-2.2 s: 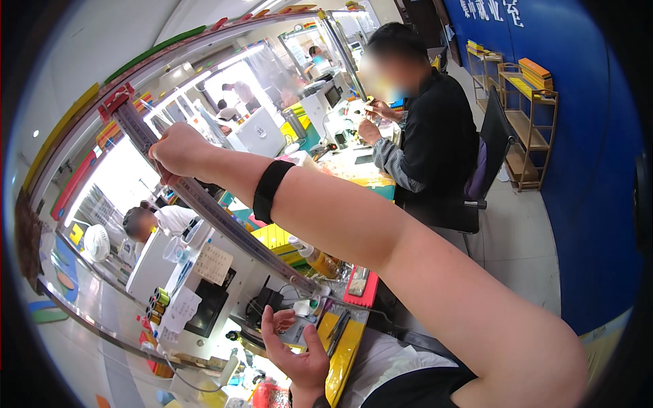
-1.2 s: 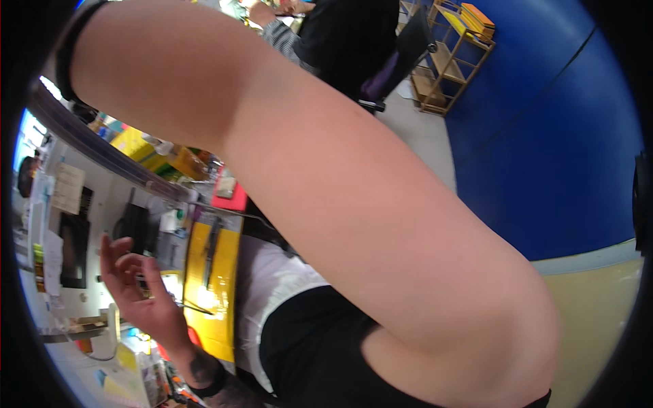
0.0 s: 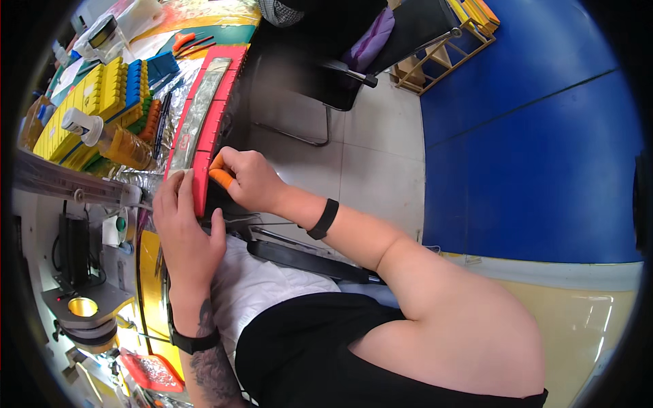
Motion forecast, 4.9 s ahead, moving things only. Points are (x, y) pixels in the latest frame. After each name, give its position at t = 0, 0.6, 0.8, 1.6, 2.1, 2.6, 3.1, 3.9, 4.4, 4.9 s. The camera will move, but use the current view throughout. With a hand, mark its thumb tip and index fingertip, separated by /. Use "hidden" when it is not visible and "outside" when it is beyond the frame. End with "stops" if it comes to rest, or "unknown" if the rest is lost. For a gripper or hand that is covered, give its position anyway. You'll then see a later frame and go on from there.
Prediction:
thin pale thread: hidden hidden hidden hidden hidden hidden hidden (42, 157) (42, 294) hidden
left hand: (210, 214)/(192, 170) (219, 209)/(202, 162) (220, 205)/(204, 166) outside outside/(150, 400) (109, 379)/(111, 378) (145, 379)/(147, 376) (147, 407)/(142, 405) (123, 337)/(91, 308) (190, 336)/(195, 342)
right hand: (221, 173)/(222, 166) (218, 171)/(217, 163) (231, 166)/(230, 161) (112, 353)/(112, 350) (168, 398)/(163, 397) (186, 393)/(177, 385) (89, 237)/(89, 230) (50, 161)/(54, 156) (69, 319)/(70, 310) (146, 196)/(115, 220)

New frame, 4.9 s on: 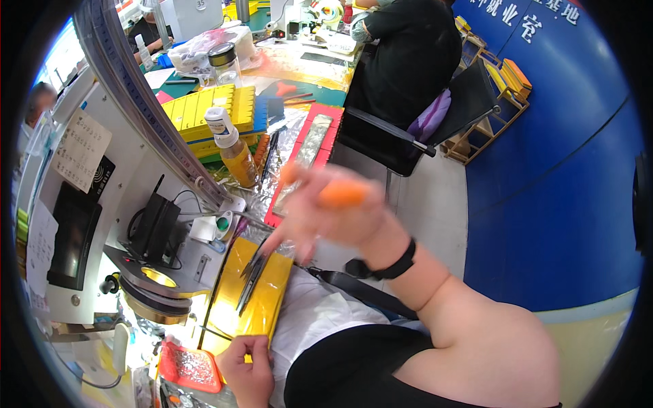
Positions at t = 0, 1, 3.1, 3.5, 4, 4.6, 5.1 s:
thin pale thread: hidden hidden hidden (209, 172) (208, 173) (191, 297) (199, 377)
left hand: (260, 339)/(262, 346) (215, 351)/(221, 360) (140, 378)/(150, 386) (138, 378)/(151, 383) (149, 383)/(163, 392) (183, 381)/(184, 383) (191, 378)/(189, 375)
right hand: (332, 194)/(305, 202) (240, 344)/(234, 336) (179, 246)/(181, 241) (214, 167)/(218, 161) (213, 176)/(220, 172) (238, 357)/(227, 353) (216, 385)/(209, 382)

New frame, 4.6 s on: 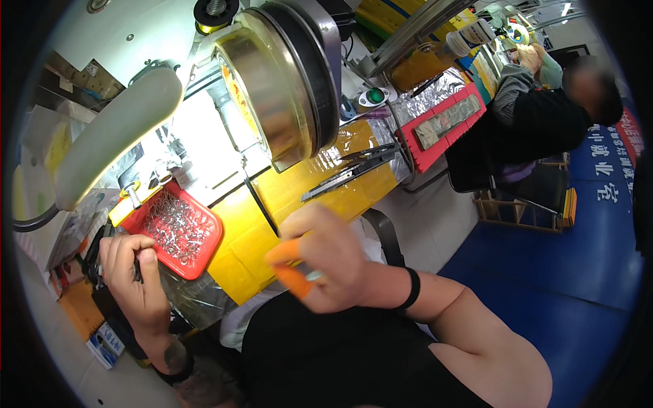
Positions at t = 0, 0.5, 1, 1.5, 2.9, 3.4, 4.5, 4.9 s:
thin pale thread: (280, 140) (180, 255) (147, 243) hidden hidden hidden hidden hidden
left hand: (150, 251)/(149, 252) (160, 246)/(160, 240) (140, 258)/(147, 249) (150, 266)/(146, 268) (132, 165)/(127, 147) (118, 193)/(115, 157) (151, 214)/(116, 173) (125, 224)/(127, 216)
right hand: (285, 261)/(283, 251) (209, 282)/(204, 275) (161, 259)/(161, 243) (187, 270)/(184, 259) (166, 167)/(169, 172) (165, 159)/(158, 167) (180, 172)/(176, 173) (336, 182)/(338, 175)

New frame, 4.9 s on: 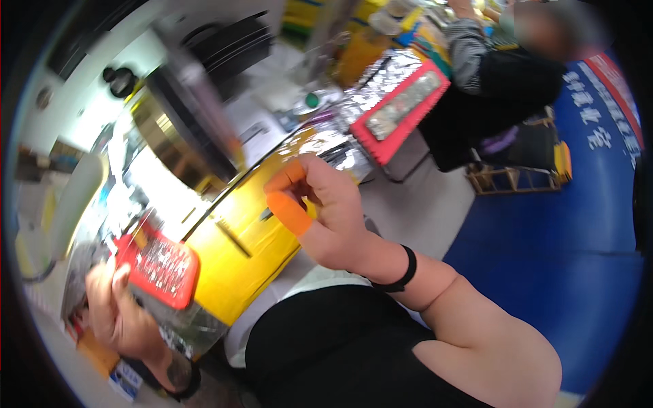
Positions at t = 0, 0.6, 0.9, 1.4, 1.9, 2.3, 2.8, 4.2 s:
thin pale thread: hidden (316, 50) (320, 50) (329, 49) (333, 51) hidden hidden hidden
left hand: (114, 277)/(113, 270) (100, 271)/(100, 276) (87, 277)/(92, 268) (89, 260)/(101, 270) (108, 256)/(116, 259) (83, 256)/(85, 243) (77, 232)/(78, 204) (97, 235)/(100, 212)
right hand: (269, 202)/(270, 194) (318, 68)/(320, 58) (344, 47)/(344, 49) (350, 51)/(349, 54) (346, 52)/(349, 56) (334, 151)/(361, 105) (178, 319)/(179, 312) (120, 214)/(114, 206)

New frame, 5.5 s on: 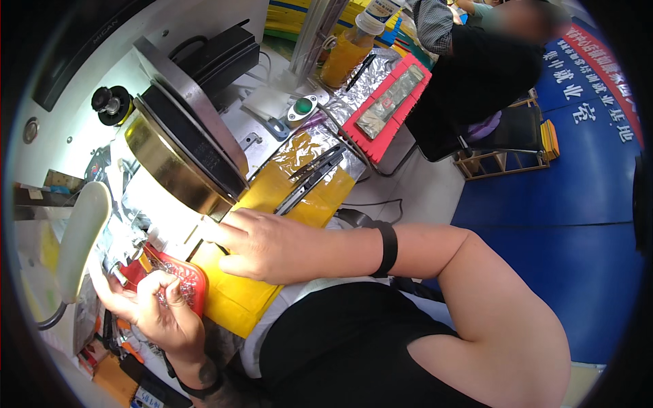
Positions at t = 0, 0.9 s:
right hand: (239, 266)/(227, 257) (222, 268)/(201, 248)

